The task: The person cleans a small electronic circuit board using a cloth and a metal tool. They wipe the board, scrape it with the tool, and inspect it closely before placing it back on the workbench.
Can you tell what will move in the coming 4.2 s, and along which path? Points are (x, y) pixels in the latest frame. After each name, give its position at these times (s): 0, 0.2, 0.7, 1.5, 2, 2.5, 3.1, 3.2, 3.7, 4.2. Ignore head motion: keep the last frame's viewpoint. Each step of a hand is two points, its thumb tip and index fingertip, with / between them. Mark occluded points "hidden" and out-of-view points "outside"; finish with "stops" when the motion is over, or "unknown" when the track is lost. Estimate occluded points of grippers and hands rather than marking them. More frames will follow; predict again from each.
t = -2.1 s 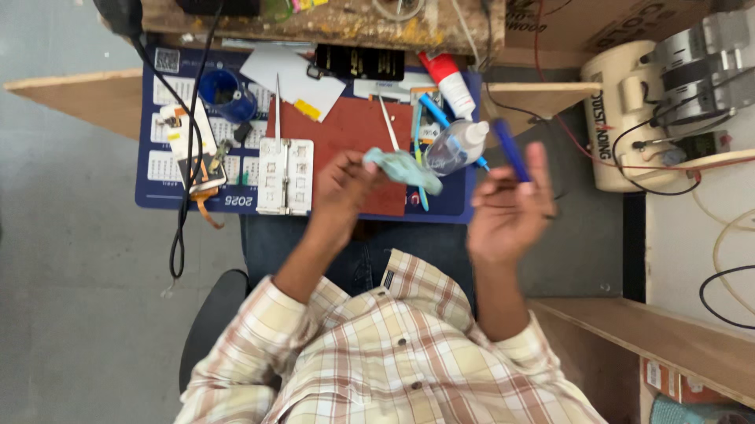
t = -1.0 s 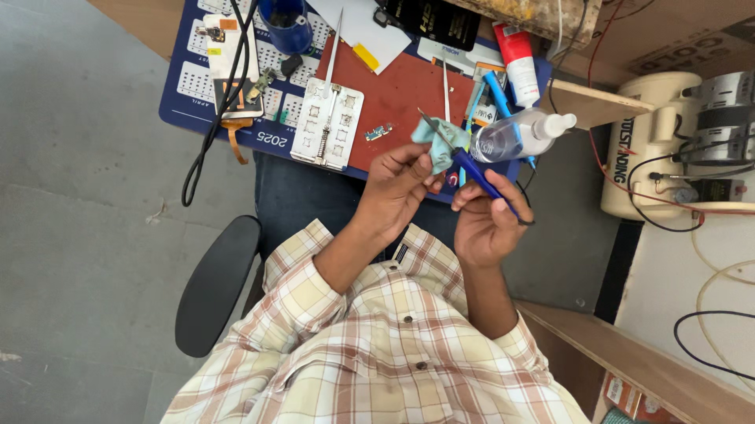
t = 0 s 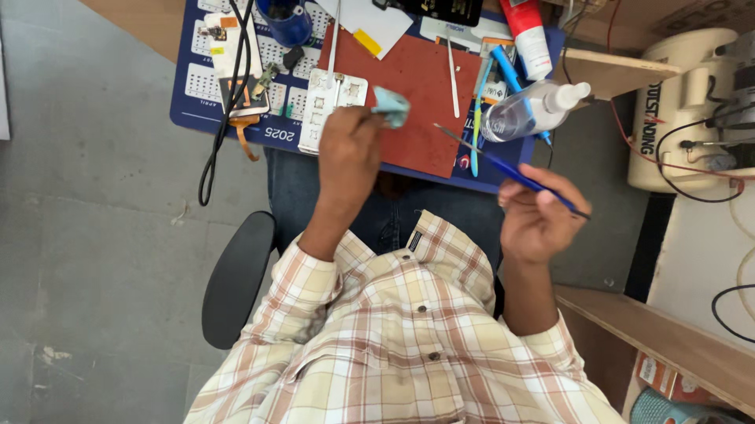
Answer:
light teal cloth: (390, 107) (381, 116) (399, 156) (408, 144) (430, 179) (420, 175) (410, 60) stops
blue-handled soldering iron: (510, 171) (626, 150) outside hidden hidden hidden hidden hidden outside outside
clear plastic bottle with white cap: (528, 112) (528, 112) (528, 112) (528, 112) (528, 112) (528, 112) (555, 95) (558, 95) (540, 89) (533, 110)
left hand: (380, 130)/(388, 119) (377, 133)/(377, 126) (384, 155)/(386, 156) (389, 153)/(385, 142) (418, 193)/(426, 173) (412, 175)/(416, 158) (585, 98)/(568, 61) (590, 95)/(565, 55) (574, 88)/(545, 50) (568, 99)/(554, 55)
right hand: (548, 195)/(530, 169) (649, 190)/(649, 161) outside outside/(651, 2) (429, 194)/(426, 188) (512, 211)/(505, 169) (669, 107)/(599, 74) (670, 104)/(593, 73) (657, 102)/(594, 67) (594, 98)/(584, 78)

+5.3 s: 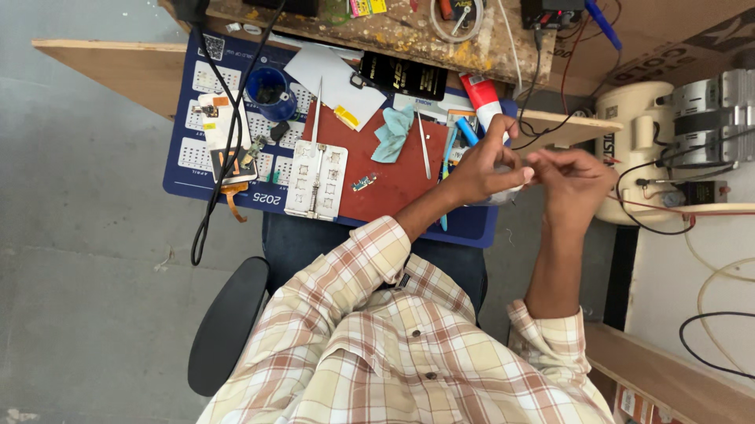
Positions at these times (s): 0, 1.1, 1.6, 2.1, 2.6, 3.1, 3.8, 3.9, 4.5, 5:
light teal cloth: (392, 134) (392, 134) (392, 134) (424, 120) (395, 184) (385, 198) (372, 226) (355, 222) (371, 213) (368, 214)
clear plastic bottle with white cap: (505, 188) (521, 201) (520, 191) (493, 211) stops
left hand: (527, 174)/(517, 136) (533, 165)/(552, 164) (538, 163)/(547, 152) (412, 128)/(416, 120) (383, 182)/(397, 190) (356, 198)/(376, 204) (345, 216)/(371, 217) (331, 212)/(356, 209) (347, 210)/(366, 220) (338, 213)/(353, 214)
right hand: (536, 155)/(543, 154) (512, 184)/(534, 183) (514, 172)/(540, 169) (457, 170)/(463, 152) (400, 196)/(409, 201) (380, 220)/(371, 212) (371, 223)/(367, 228) (376, 228)/(365, 221) (372, 245)/(369, 244) (372, 264)/(348, 229)

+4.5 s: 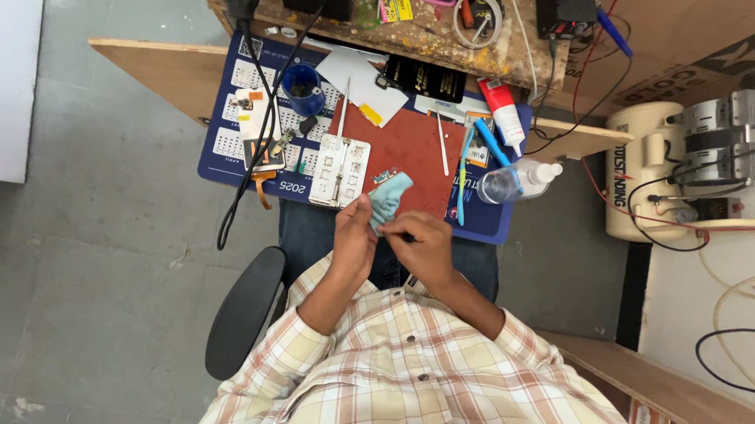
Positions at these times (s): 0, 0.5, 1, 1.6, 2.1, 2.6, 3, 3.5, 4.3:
light teal cloth: (388, 198) (385, 198) (382, 221) (374, 224) (391, 225) (402, 228) (404, 211) (389, 188) (377, 202)
left hand: (365, 193)/(382, 205) (356, 196)/(371, 197) (356, 196)/(372, 209) (361, 198)/(373, 215) (374, 192)/(381, 215) (389, 197)/(401, 207) (375, 190)/(399, 197) (385, 188)/(407, 185) (362, 165)/(366, 130)
right hand: (388, 228)/(386, 225) (387, 245)/(368, 207) (388, 239)/(383, 224) (386, 232)/(381, 229) (386, 223)/(387, 217) (399, 236)/(401, 217) (401, 221)/(419, 228) (405, 215)/(408, 167) (354, 269)/(360, 221)

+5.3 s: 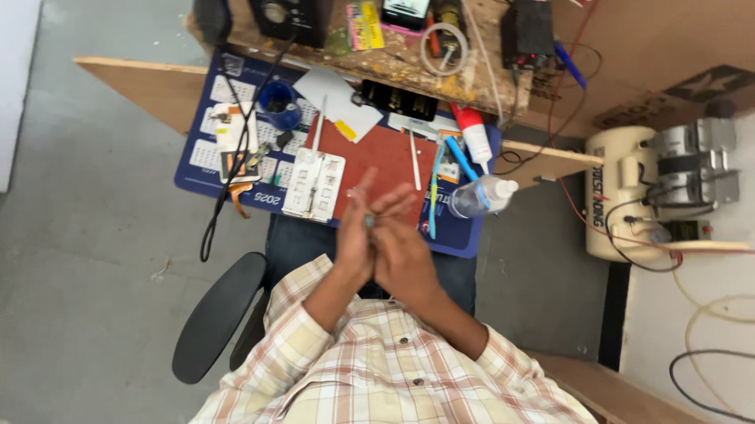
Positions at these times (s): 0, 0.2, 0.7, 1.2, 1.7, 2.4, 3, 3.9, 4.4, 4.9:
light teal cloth: (369, 220) (420, 218) (412, 232) (405, 244) hidden hidden (380, 247) (424, 101) stops
left hand: (352, 190)/(373, 167) (404, 212)/(421, 183) (415, 222)/(429, 206) (413, 251)/(425, 226) (424, 248)/(436, 230) (407, 246)/(413, 224) (384, 228)/(384, 207) (208, 156)/(199, 156) (170, 32)/(163, 27) (209, 82)/(203, 81)
right hand: (382, 243)/(375, 227) (429, 213)/(424, 205) (405, 239)/(398, 231) (409, 250)/(406, 246) (405, 254)/(391, 243) (403, 247)/(410, 251) (386, 254)/(380, 248) (401, 251)/(412, 203) (430, 269)/(434, 265) (443, 264)/(448, 267)

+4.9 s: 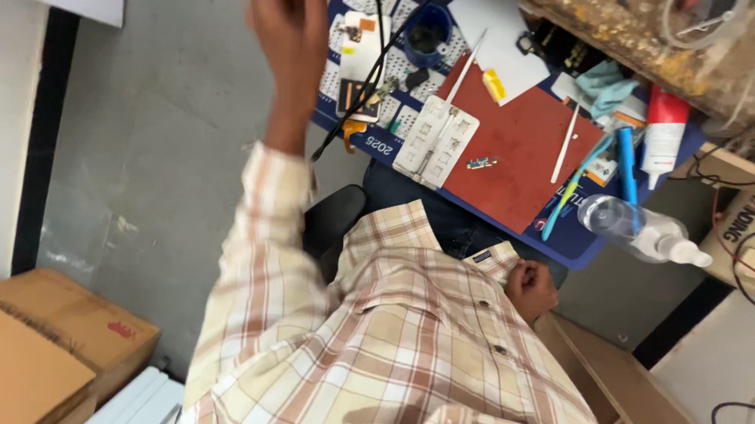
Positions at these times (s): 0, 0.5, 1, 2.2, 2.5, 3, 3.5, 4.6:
light teal cloth: (605, 88) (605, 88) (605, 88) (605, 88) (605, 88) (605, 88) (605, 88) (522, 105)
green circuit board: (385, 91) (379, 91) (402, 89) (577, 185) (561, 183) (430, 158) (419, 168) (429, 134)
small blue circuit board: (481, 163) (481, 163) (481, 163) (481, 163) (481, 163) (481, 163) (466, 150) (498, 148)
left hand: (328, 6)/(321, 3) (377, 105)/(367, 97) (388, 109)/(389, 109) (539, 195)/(543, 190) (523, 193)/(519, 194) (425, 184)/(408, 181) (412, 188)/(402, 188) (428, 155)/(416, 150)
right hand: (522, 260)/(527, 266) (514, 258)/(517, 264) (517, 258)/(519, 265) (517, 260)/(520, 266) (516, 258)/(519, 263) (483, 222)/(487, 214) (466, 169)/(463, 150) (533, 133)/(530, 121)

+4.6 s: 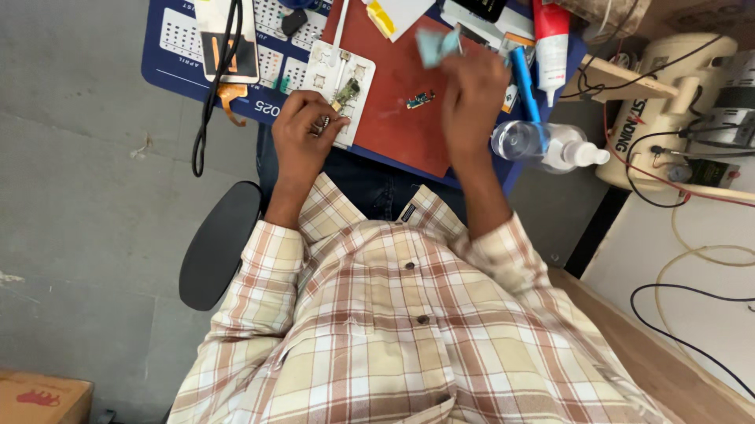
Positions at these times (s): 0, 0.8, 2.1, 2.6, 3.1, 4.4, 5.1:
light teal cloth: (436, 46) (427, 96) (421, 101) (420, 101) (420, 100) (447, 123) (440, 132)
green circuit board: (343, 95) (355, 99) (372, 123) stops
left hand: (349, 120)/(334, 116) (361, 122)/(339, 113) outside unknown
right hand: (453, 76)/(448, 64) (433, 117)/(431, 110) (423, 115)/(424, 105) (415, 115)/(413, 110) (420, 115)/(420, 107) (437, 124)/(434, 110) (440, 131)/(431, 125)

